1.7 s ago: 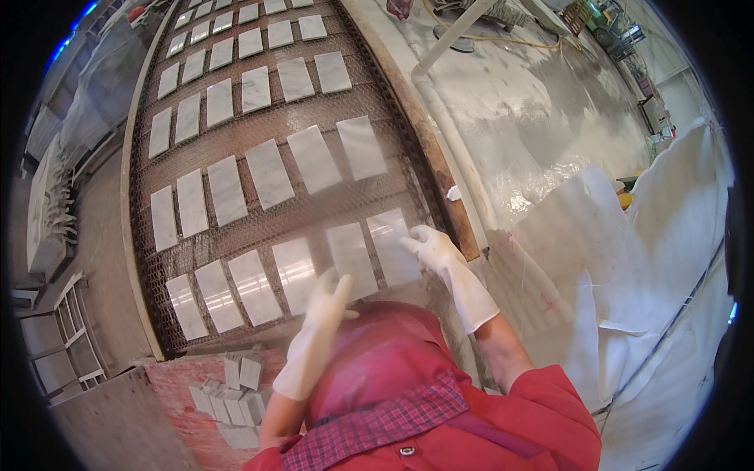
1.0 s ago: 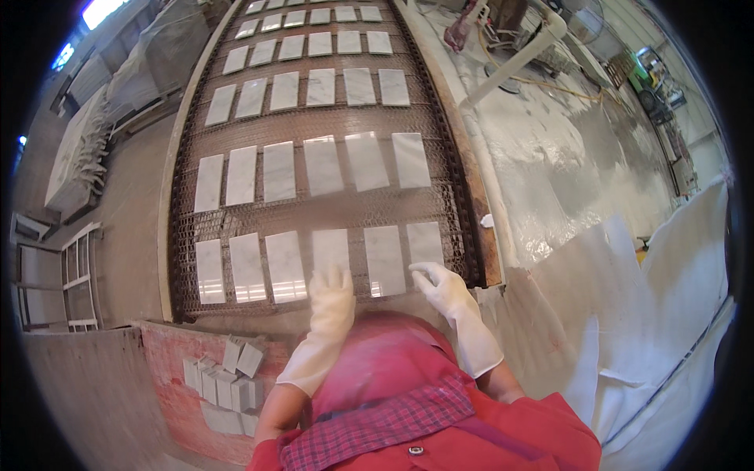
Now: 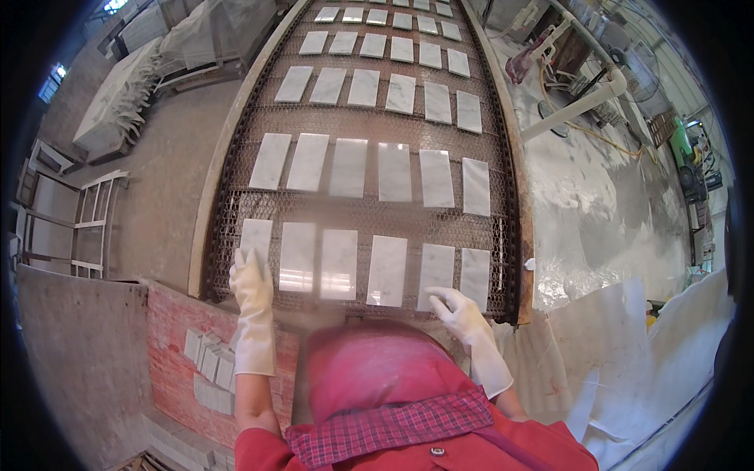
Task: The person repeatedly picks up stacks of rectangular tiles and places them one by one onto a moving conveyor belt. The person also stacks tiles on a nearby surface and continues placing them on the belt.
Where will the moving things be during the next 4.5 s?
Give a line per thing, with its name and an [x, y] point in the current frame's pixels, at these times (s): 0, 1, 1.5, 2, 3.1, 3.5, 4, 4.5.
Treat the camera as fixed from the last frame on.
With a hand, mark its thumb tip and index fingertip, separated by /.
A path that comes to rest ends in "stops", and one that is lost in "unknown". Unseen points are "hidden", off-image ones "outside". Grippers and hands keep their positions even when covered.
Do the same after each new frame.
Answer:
left hand: [265, 267]/[250, 251] [311, 275]/[294, 253] [300, 279]/[288, 255] [298, 276]/[287, 253] [319, 413]/[310, 406] [331, 457]/[323, 453] outside/[376, 469] outside
right hand: [434, 301]/[431, 291] [417, 307]/[413, 298] [409, 317]/[405, 307] [399, 336]/[395, 327] [412, 373]/[411, 365] [376, 406]/[374, 395] [312, 451]/[307, 441] outside/[290, 470]

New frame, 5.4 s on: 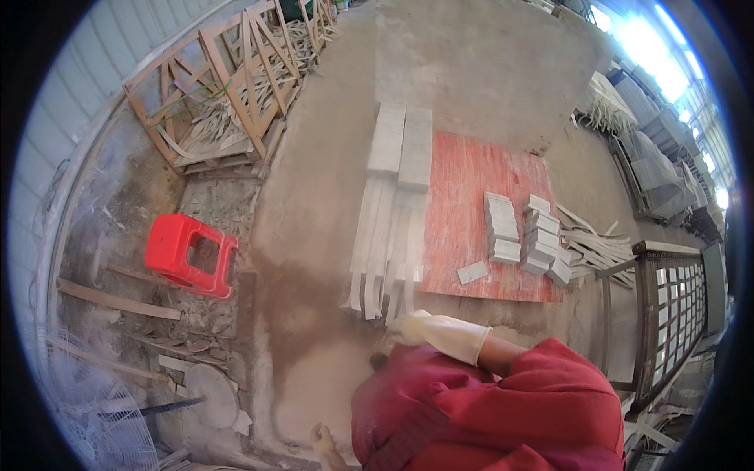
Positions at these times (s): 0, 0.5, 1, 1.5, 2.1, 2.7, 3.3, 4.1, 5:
left hand: [325, 426]/[320, 424] [310, 402]/[309, 398] [244, 329]/[246, 326] [270, 238]/[271, 239] [347, 182]/[353, 177] [368, 187]/[384, 170] stops
right hand: [393, 340]/[391, 335] [340, 310]/[340, 308] [310, 255]/[316, 255] [366, 261]/[372, 268] [402, 216]/[404, 227] [416, 223]/[419, 236] [412, 214]/[409, 223] [420, 204]/[408, 210] [426, 199]/[432, 179]

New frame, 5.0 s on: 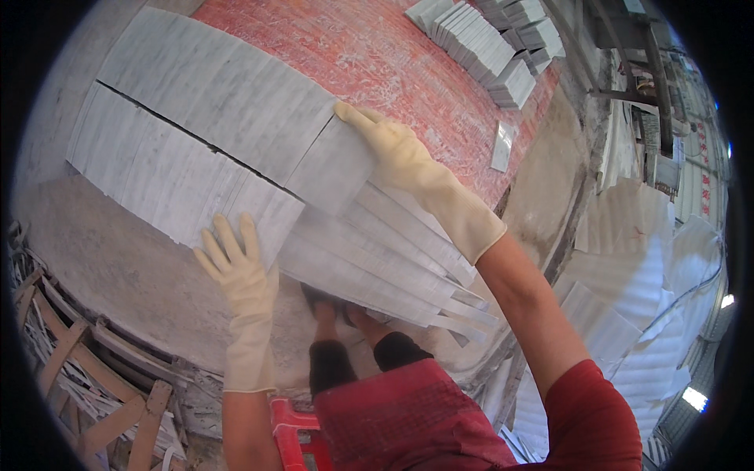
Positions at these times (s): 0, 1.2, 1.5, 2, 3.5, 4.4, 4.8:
small stack of marble tiles: [330, 162] [334, 180] [332, 179] [331, 177] [334, 179] [477, 335] [536, 412]
thick stack of marble tiles: [271, 224] [260, 221] [274, 224] [266, 224] [275, 222] [292, 453] outside
left hand: [268, 258]/[244, 213] [277, 260]/[246, 218] [275, 257]/[240, 214] [273, 258]/[253, 219] [280, 251]/[247, 202] [294, 461]/[264, 424] outside
right hand: [378, 154]/[341, 111] [369, 192]/[318, 164] [368, 189]/[315, 165] [366, 188]/[315, 164] [362, 186]/[312, 167] [480, 337]/[475, 288] [538, 402]/[533, 360]

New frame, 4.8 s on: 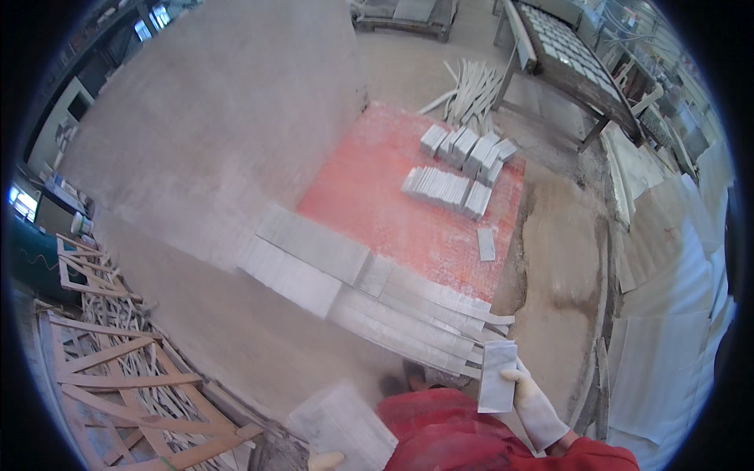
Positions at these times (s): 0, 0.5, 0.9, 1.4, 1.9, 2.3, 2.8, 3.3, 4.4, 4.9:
small stack of marble tiles: [497, 377] [538, 452] [569, 468] [641, 430] [663, 363] [683, 279] [666, 197] [633, 128] [603, 85] [609, 89]
thick stack of marble tiles: [342, 432] [395, 467] outside [624, 386] [651, 299] [653, 219] [632, 157] [610, 111] [585, 65] [590, 62]
left hand: [336, 430]/[336, 405] [401, 462]/[408, 419] [510, 458]/[517, 416] [639, 366]/[627, 347] [659, 283]/[647, 277] [656, 211]/[645, 214] [634, 151]/[623, 156] [613, 104]/[602, 112] [586, 53]/[578, 67] [590, 51]/[581, 63]
right hand: [503, 374]/[498, 351] [559, 456]/[538, 432] outside/[574, 448] [649, 437]/[639, 420] [672, 370]/[659, 358] [693, 285]/[680, 278] [674, 196]/[661, 198] [636, 124]/[628, 127] [603, 80]/[608, 93] [610, 85]/[611, 96]

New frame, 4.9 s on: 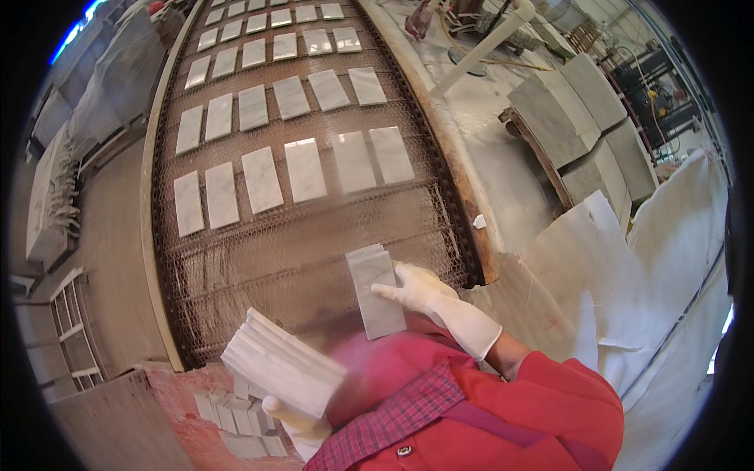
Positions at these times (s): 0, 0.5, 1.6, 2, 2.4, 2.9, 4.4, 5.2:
thick stack of marble tiles: [283, 364] [285, 353] [240, 415] [249, 422] [252, 411] [254, 405] [299, 344] [304, 339]
white marble tile: hidden hidden [211, 303] [209, 288] [211, 287] [211, 287] [207, 284] [204, 282]
white marble tile: hidden hidden [235, 286] [231, 273] [253, 271] [249, 266] [236, 277] [236, 277]
white marble tile: hidden hidden [227, 291] [228, 274] [254, 269] [258, 264] [276, 263] [276, 263]
left hand: [264, 398]/[269, 350] [275, 392]/[288, 329] [235, 433]/[235, 404] [245, 439]/[244, 411] [248, 433]/[249, 400] [249, 428]/[242, 390] [229, 303]/[214, 290] [247, 317]/[230, 303]
right hand: [376, 288]/[391, 273] [317, 352]/[311, 330] [216, 291]/[222, 287] [219, 280]/[227, 272] [247, 270]/[254, 262] [250, 264]/[260, 257] [305, 352]/[297, 333] [311, 348]/[305, 332]

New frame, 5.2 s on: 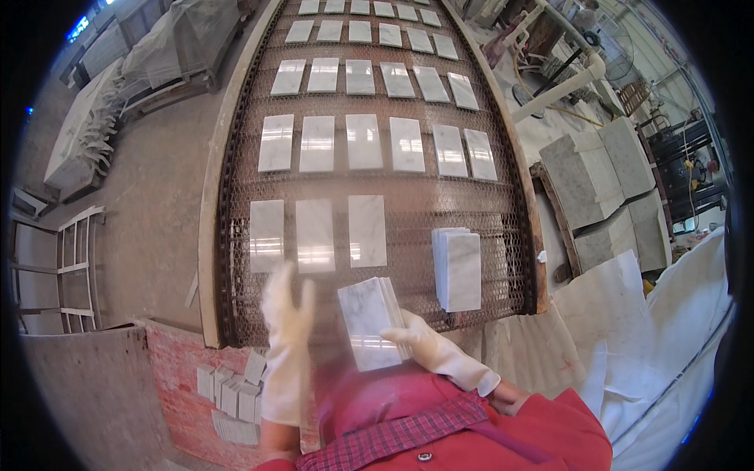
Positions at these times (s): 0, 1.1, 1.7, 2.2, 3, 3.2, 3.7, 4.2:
thick stack of marble tiles: [373, 323] [331, 335] [342, 330] [342, 329] [386, 322] [383, 322] [396, 321] [419, 319]
white marble tile: hidden [316, 336] [286, 332] stops
left hand: [307, 287]/[288, 268] [315, 338]/[316, 329] [275, 333]/[272, 324] [304, 352]/[286, 340] [331, 356]/[331, 356] [332, 351]/[338, 350] [329, 363]/[339, 360] [366, 347]/[382, 351]
right hand: [385, 332]/[371, 316] [339, 338]/[333, 332] [343, 335]/[347, 326] [342, 331]/[348, 323] [383, 323]/[385, 314] [384, 322]/[384, 316] [394, 319]/[393, 317] [421, 318]/[420, 318]

